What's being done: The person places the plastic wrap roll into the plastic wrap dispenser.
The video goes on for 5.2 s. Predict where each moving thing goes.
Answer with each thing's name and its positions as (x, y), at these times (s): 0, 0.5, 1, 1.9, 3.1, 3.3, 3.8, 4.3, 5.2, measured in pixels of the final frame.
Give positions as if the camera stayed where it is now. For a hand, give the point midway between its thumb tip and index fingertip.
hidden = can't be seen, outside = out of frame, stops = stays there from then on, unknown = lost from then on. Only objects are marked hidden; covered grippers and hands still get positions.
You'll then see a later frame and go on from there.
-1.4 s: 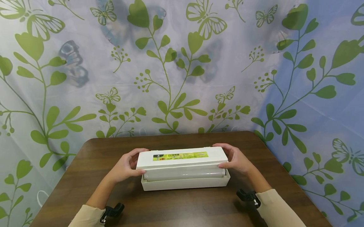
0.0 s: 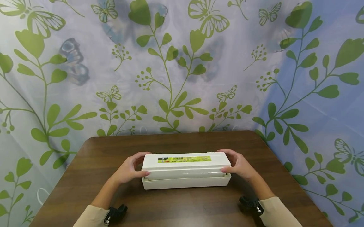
left hand: (153, 164) (153, 166) (153, 167) (152, 169) (151, 170) stops
right hand: (223, 161) (223, 163) (223, 164) (223, 166) (223, 168) stops

